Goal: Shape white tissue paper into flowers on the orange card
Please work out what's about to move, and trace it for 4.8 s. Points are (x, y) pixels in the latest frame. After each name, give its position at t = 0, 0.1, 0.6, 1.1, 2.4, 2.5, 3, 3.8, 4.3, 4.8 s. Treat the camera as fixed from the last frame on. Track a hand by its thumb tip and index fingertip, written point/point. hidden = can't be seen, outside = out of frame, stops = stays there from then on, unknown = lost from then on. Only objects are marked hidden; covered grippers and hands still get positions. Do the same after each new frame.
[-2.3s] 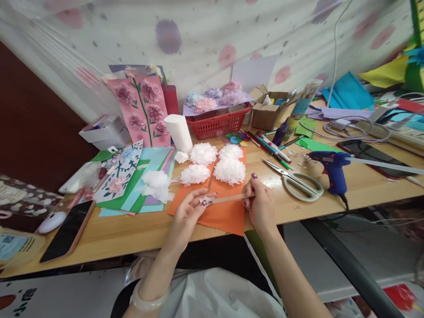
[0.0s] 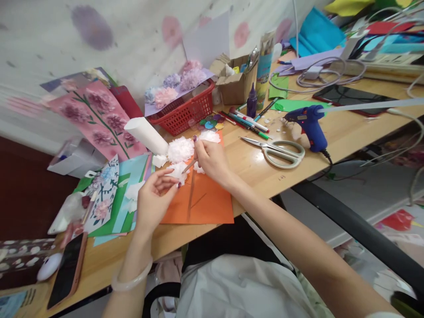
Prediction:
thin translucent pen: (193, 163) (194, 162) (196, 167) (194, 168) (203, 170) (200, 171) (197, 170) (187, 167) (215, 181) (215, 184)
left hand: (181, 184)/(173, 172) (182, 178)/(177, 166) (183, 173)/(178, 160) (177, 175)/(175, 160) (149, 205)/(152, 196) (160, 208)/(163, 201) (167, 212)/(172, 208) (167, 212)/(173, 206) (119, 205)/(122, 201) (120, 196)/(115, 185)
right hand: (194, 136)/(196, 159) (194, 136)/(197, 158) (196, 143)/(202, 165) (194, 148)/(202, 167) (208, 149)/(210, 173) (204, 148)/(208, 172) (200, 148)/(204, 173) (186, 142)/(193, 166) (230, 155)/(229, 179) (227, 159)/(228, 183)

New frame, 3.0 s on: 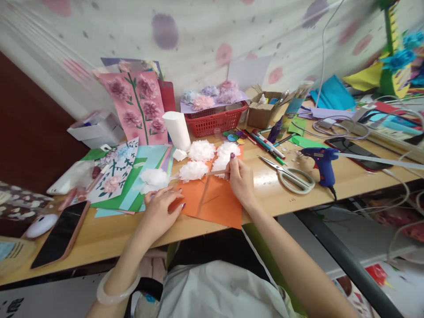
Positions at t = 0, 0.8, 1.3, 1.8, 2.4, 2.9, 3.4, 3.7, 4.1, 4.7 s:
thin translucent pen: (223, 171) (219, 166) (236, 186) (236, 188) (235, 186) (234, 191) (233, 192) (233, 191) (234, 193) (224, 169)
small white tissue square: hidden hidden hidden hidden (199, 199) (203, 195) (203, 199) (201, 200) (202, 200) (191, 193)
left hand: (179, 203)/(184, 200) (180, 203)/(185, 200) (140, 182)/(141, 180) (138, 175)/(135, 163) (198, 196)/(192, 184) (203, 194)/(198, 180) (206, 199)/(201, 183) (204, 200)/(199, 184) (203, 197)/(197, 183) (195, 192)/(189, 179)
right hand: (234, 153)/(228, 175) (226, 144)/(223, 167) (257, 167)/(250, 187) (252, 170)/(247, 191) (246, 168)/(247, 190) (245, 169)/(242, 191) (244, 170)/(242, 192) (249, 169)/(247, 191) (245, 170)/(244, 192) (231, 147)/(230, 169)

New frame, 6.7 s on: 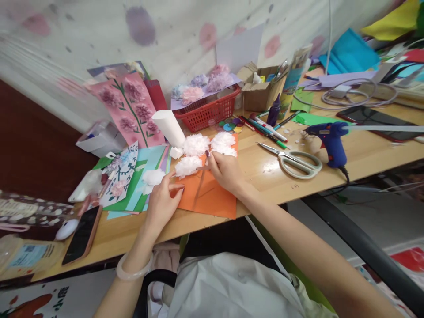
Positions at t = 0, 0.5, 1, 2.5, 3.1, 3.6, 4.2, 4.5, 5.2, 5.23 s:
thin translucent pen: (207, 165) (219, 171) (206, 164) (224, 182) (225, 186) (223, 187) stops
left hand: (180, 188)/(177, 172) (181, 196)/(184, 185) (180, 196)/(185, 188) (147, 185)/(153, 178) (145, 177)/(145, 166) (154, 181)/(152, 166) (144, 179)/(138, 164) (148, 178)/(142, 166) stops
right hand: (208, 154)/(217, 167) (228, 154)/(228, 175) (205, 147)/(213, 166) (235, 158)/(241, 179) (233, 162)/(239, 184) (232, 164)/(239, 185) (231, 165)/(238, 185) stops

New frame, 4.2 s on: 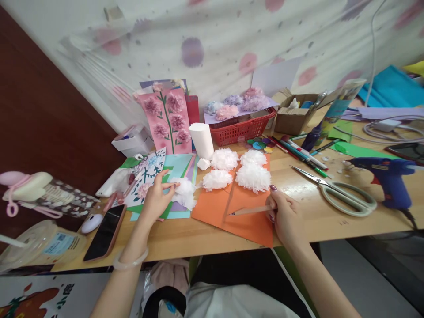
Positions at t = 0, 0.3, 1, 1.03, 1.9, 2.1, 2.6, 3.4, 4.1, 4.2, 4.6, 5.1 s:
small white tissue square: hidden hidden hidden hidden (192, 205) (223, 217) (225, 214) (228, 216) (227, 217) (226, 217) (229, 218) (230, 217)
left hand: (173, 186)/(168, 170) (175, 186)/(170, 172) (175, 186)/(172, 170) (176, 186)/(173, 170) (191, 201)/(188, 188) (220, 213)/(213, 197) (224, 210)/(219, 193) (226, 211)/(218, 196) (226, 214)/(221, 196) (225, 215)/(223, 197) (229, 216)/(226, 203) (230, 215)/(222, 200)
right hand: (270, 187)/(275, 210) (269, 186)/(275, 209) (268, 186)/(277, 211) (268, 186)/(277, 212) (269, 186)/(275, 212) (270, 187)/(274, 213) (273, 186)/(279, 214) (276, 187)/(283, 214) (278, 186)/(284, 212) (278, 186)/(284, 212) stops

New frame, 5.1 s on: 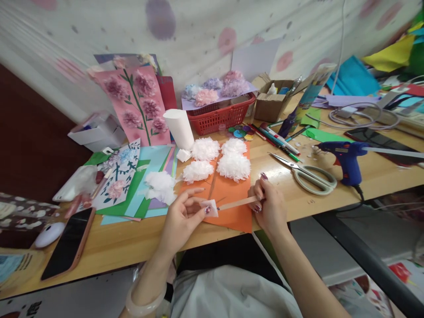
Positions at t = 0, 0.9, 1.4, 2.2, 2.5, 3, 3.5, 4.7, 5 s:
thin translucent pen: (243, 201) (243, 203) (243, 202) (245, 202) (243, 202) (245, 204) (234, 175) (227, 164) (225, 172)
small white tissue square: (211, 208) (211, 211) (212, 210) (214, 210) (213, 208) (213, 213) (190, 199) (197, 173) (198, 173)
left hand: (210, 207)/(203, 192) (213, 205)/(208, 192) (216, 212)/(209, 193) (214, 205)/(210, 189) (214, 206)/(208, 191) (218, 208)/(206, 192) (195, 197)/(183, 180) (198, 176)/(198, 160) (198, 176)/(198, 158)
right hand: (260, 172)/(261, 198) (259, 173)/(263, 200) (259, 174)/(261, 200) (261, 174)/(261, 200) (261, 175)/(259, 201) (263, 176)/(258, 202) (243, 146)/(242, 172) (237, 138)/(231, 160) (231, 148)/(232, 168)

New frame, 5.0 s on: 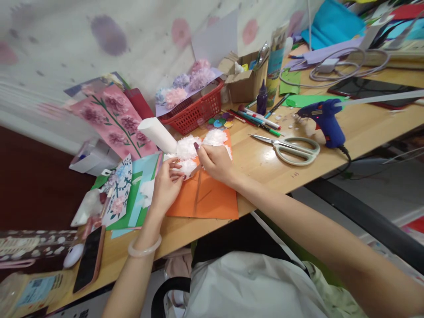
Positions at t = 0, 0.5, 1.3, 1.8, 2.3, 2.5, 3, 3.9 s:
thin translucent pen: (197, 168) (194, 172) (202, 169) (196, 169) (182, 174) (169, 161) (183, 168) (232, 182)
left hand: (183, 176)/(179, 160) (182, 177)/(179, 161) (178, 198)/(185, 191) (178, 199)/(186, 190) (178, 199)/(186, 190) (178, 200)/(186, 191) (178, 200)/(186, 190) (143, 193)/(142, 182)
right hand: (195, 143)/(206, 162) (191, 153)/(202, 169) (200, 150)/(211, 169) (193, 156)/(206, 171) (175, 160)/(189, 173) (168, 156)/(173, 159) (171, 147)/(183, 167) (236, 155)/(239, 181)

